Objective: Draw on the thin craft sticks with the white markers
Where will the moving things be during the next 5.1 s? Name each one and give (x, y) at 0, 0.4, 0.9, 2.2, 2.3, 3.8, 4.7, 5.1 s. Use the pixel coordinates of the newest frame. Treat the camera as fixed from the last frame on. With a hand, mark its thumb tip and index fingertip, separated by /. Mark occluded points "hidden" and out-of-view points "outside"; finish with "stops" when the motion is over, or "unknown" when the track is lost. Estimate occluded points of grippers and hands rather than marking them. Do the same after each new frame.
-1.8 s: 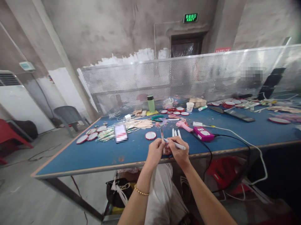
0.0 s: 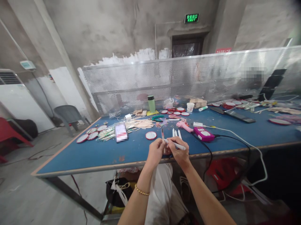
left hand: (167, 141)/(163, 148) (166, 141)/(163, 148) (167, 141)/(163, 148) (167, 141)/(163, 147) (167, 141)/(163, 147) (167, 142)/(163, 147) (168, 141)/(165, 146) (166, 138)/(166, 141)

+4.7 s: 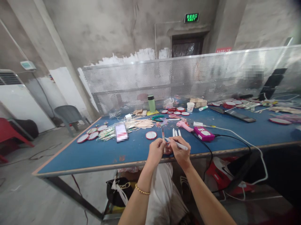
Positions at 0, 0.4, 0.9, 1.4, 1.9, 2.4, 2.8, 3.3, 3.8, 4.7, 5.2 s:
white marker with pale end: (178, 144) (176, 144) (174, 137) (176, 139) stops
right hand: (172, 139)/(169, 141) (172, 138)/(169, 138) (169, 134)/(169, 132) (170, 136)/(167, 137) (167, 138)/(165, 139) (167, 138)/(165, 139) (168, 138)/(165, 139) (167, 137)/(165, 139) (168, 137)/(165, 137) stops

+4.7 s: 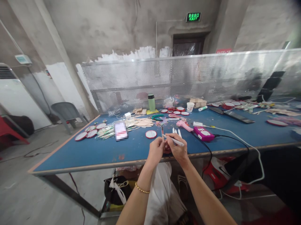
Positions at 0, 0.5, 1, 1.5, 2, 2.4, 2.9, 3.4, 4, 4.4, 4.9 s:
white marker with pale end: (174, 141) (176, 141) (176, 141) (187, 140) (185, 137) stops
white marker with green end: (176, 131) (176, 131) (176, 131) (176, 131) (176, 131) (176, 131) (176, 131) (175, 132) (191, 136) (185, 128) (185, 130)
right hand: (168, 136)/(165, 136) (169, 136)/(166, 136) (169, 137)/(167, 137) (177, 135)/(175, 134) (187, 141)/(182, 136) (186, 136)/(182, 133) (178, 137)/(178, 139) (176, 137)/(177, 140) (190, 134)/(188, 134) (178, 134)/(178, 131) (176, 130)/(172, 132)

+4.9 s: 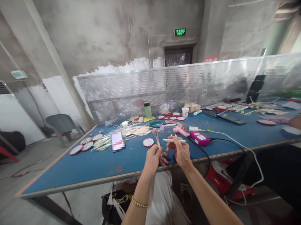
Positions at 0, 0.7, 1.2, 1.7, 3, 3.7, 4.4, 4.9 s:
white marker with green end: (174, 141) (175, 148) (174, 148) stops
right hand: (172, 137)/(169, 139) (167, 144)/(165, 145) stops

